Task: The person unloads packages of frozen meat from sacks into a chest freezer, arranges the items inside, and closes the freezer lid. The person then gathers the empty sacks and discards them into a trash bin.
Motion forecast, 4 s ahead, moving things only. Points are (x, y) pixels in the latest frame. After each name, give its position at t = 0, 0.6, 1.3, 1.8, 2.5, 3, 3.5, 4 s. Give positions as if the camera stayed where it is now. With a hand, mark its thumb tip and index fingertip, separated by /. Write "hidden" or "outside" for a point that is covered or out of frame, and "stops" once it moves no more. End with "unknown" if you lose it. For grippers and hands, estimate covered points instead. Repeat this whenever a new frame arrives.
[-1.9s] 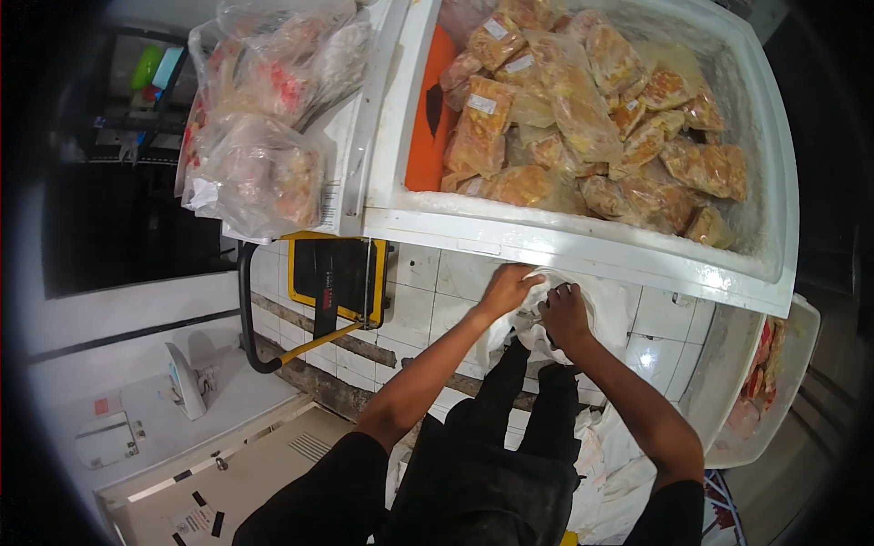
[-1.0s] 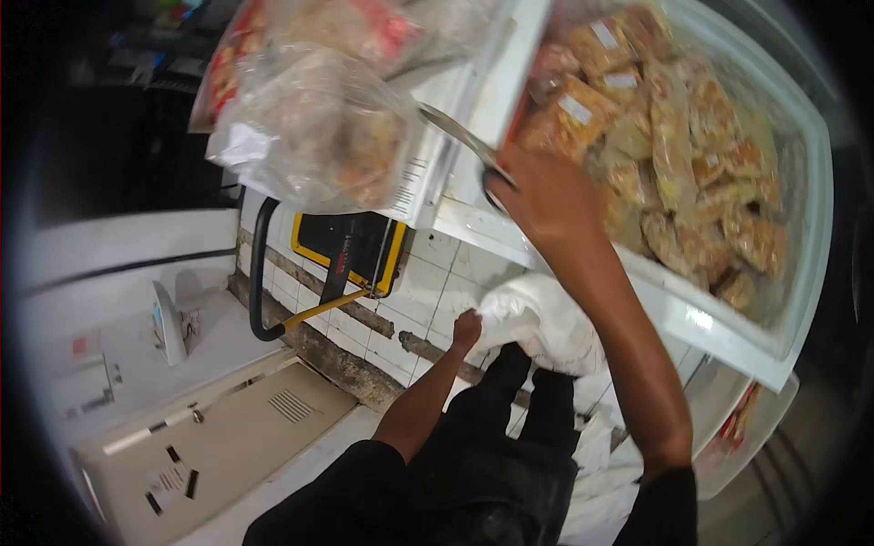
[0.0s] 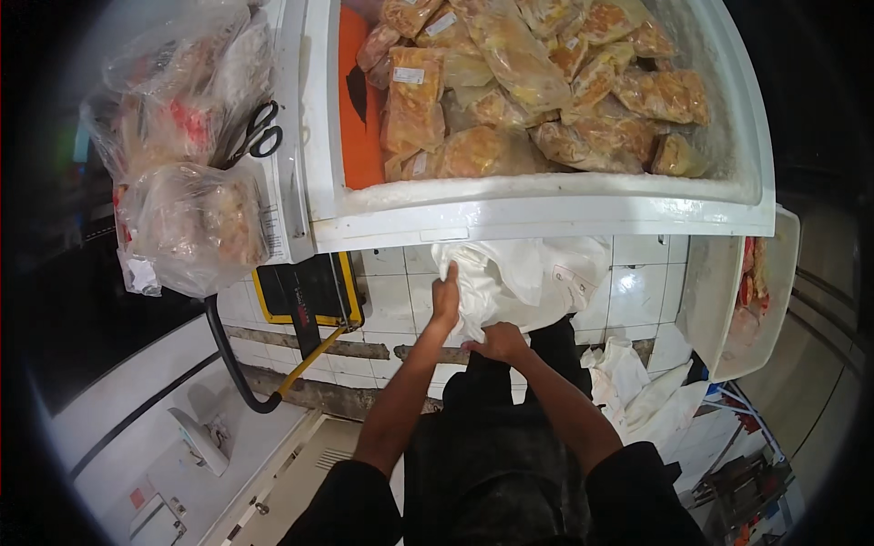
white woven sack: (519, 284) (596, 342) hidden hidden (618, 97) (595, 103) hidden hidden
left hand: (451, 260)/(457, 271) (564, 352)/(565, 339) unknown
right hand: (466, 342)/(487, 332) (605, 414)/(602, 404) unknown

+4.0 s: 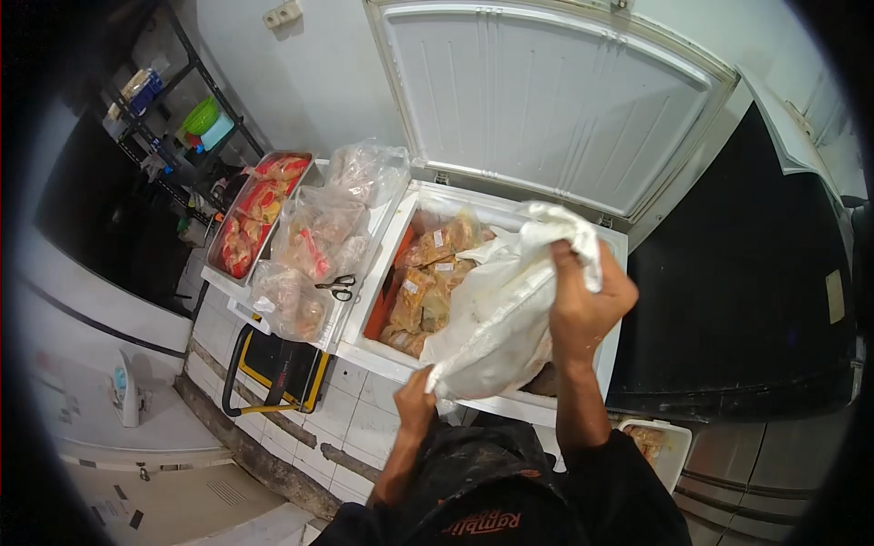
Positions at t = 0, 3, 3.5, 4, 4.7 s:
white woven sack: (508, 311) hidden hidden (672, 487) outside
labelled frozen meat package: hidden hidden hidden (467, 325) (482, 351)

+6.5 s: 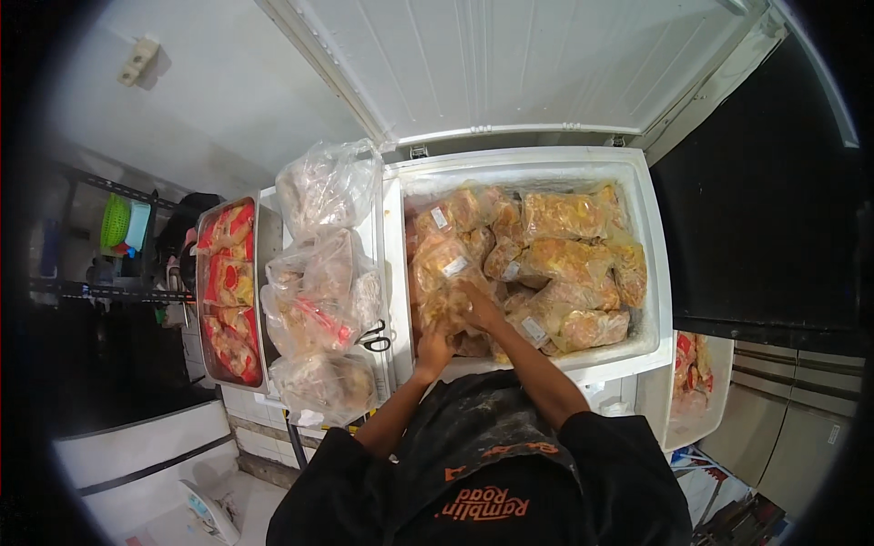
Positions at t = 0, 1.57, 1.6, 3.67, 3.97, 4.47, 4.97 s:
white chest freezer lid: (512, 66) (512, 66) (512, 66) (507, 60) (505, 34) (550, 43) (516, 178)
labelled frozen meat package: (448, 277) (430, 265) stops
long frozen meat package: (567, 216) (557, 214) (555, 214) (535, 204) stops
left hand: (453, 339)/(454, 319) (472, 348)/(468, 325) (472, 347)/(469, 326) (344, 363)/(342, 358) (367, 405)/(364, 401) (391, 436)/(389, 432) (383, 427)/(367, 417)
right hand: (457, 312)/(461, 278) (542, 237)/(551, 201) (548, 233)/(555, 195) outside unknown

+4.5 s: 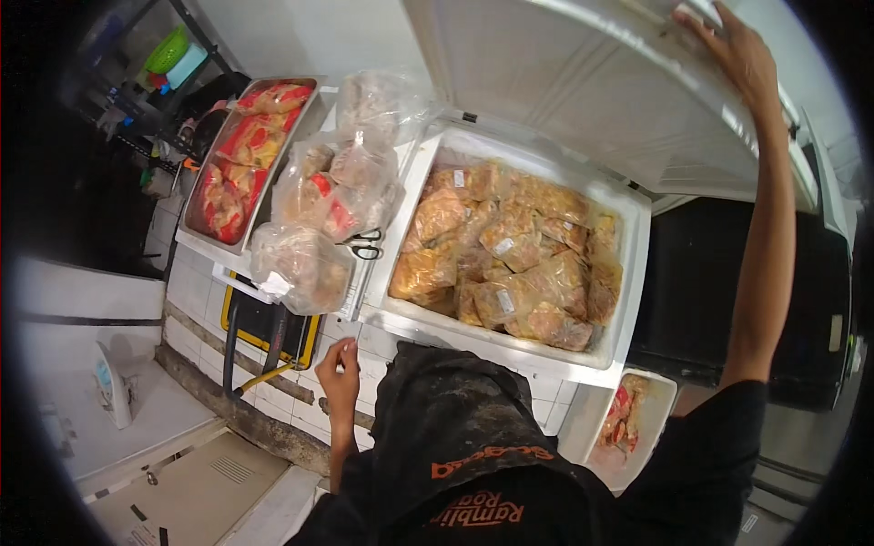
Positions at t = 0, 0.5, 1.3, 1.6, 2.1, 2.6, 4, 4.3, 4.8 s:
white chest freezer lid: (615, 82) (558, 169) (611, 87) (610, 85) (618, 92) (574, 204) (581, 154) (555, 200) (521, 242)
clear meat bag with red print: (335, 187) (335, 187) (335, 187) (335, 187) (335, 187) (335, 187) (318, 200) (320, 170) (291, 166)
yellowish frozen meat package: (604, 289) (604, 289) (595, 274) (595, 246) (497, 259) (497, 259) (497, 259) hidden hidden
left hand: (349, 342)/(348, 339) (361, 310)/(349, 294) (656, 17)/outside (658, 10)/outside (666, 12)/outside (578, 259)/(544, 221) (355, 168)/(352, 151) (280, 118)/(279, 116) (246, 94)/(248, 99)
right hand: (676, 21)/(704, 17) (651, 241)/(672, 213) (602, 263)/(603, 258) (607, 252)/(604, 244) (592, 282)/(596, 276) (683, 339)/(723, 312) (706, 244)/(718, 222) (658, 319)/(666, 305) (535, 387)/(543, 381)

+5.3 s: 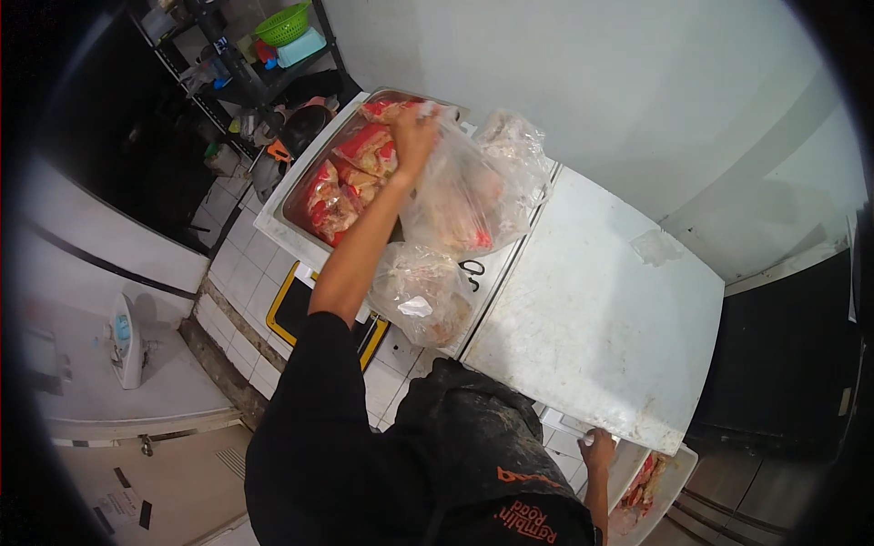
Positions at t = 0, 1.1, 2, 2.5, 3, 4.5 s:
clear meat bag with red print: (457, 194) (639, 334) (692, 367) (684, 313) (665, 280) (704, 351)
clear meat bag with white label: (421, 293) (434, 289) (629, 354) (593, 315) (583, 326) (624, 360)
clear bag of pale meat: (511, 147) (511, 147) (511, 147) (511, 147) (511, 147) (542, 185)
left hand: (435, 104)/(432, 103) (462, 309)/(445, 267) (630, 336)/(620, 332) (567, 301)/(559, 302) (583, 333)/(584, 289) (531, 211)/(519, 178)
right hand: (582, 437)/(591, 430) (710, 348)/(708, 346) (693, 389)/(700, 396) (679, 274)/(680, 269) (705, 295)/(706, 287) (595, 214)/(589, 219)

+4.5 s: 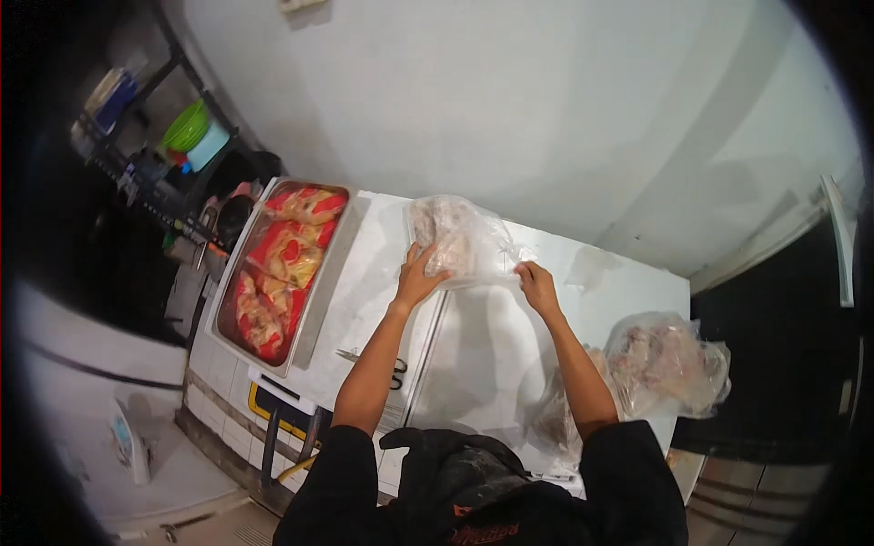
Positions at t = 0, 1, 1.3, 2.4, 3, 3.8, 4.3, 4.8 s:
black-handled scissors: (382, 367) (382, 367) (372, 367) (321, 304) (319, 305) (289, 310) (297, 316) (314, 338)
clear bag of pale meat: (457, 242) (628, 316) (628, 316) (628, 316) (628, 316) (628, 316) (628, 316) hidden
steel tray of red packets: (283, 273) (283, 273) (283, 273) (285, 270) (274, 261) (256, 259) (262, 257) (266, 276)
left hand: (451, 273)/(433, 238) (303, 386)/(301, 384) (236, 353)/(233, 352) (243, 273)/(244, 283) (240, 290)/(238, 302) (241, 280)/(235, 294) (247, 266)/(246, 279) (241, 277)/(252, 285)
right hand: (522, 260)/(518, 265) (624, 344)/(635, 333) (403, 383)/(402, 350) (328, 278)/(335, 280) (330, 282)/(335, 287) (327, 291)/(328, 295) (334, 293)/(338, 296) (347, 302)/(360, 317)

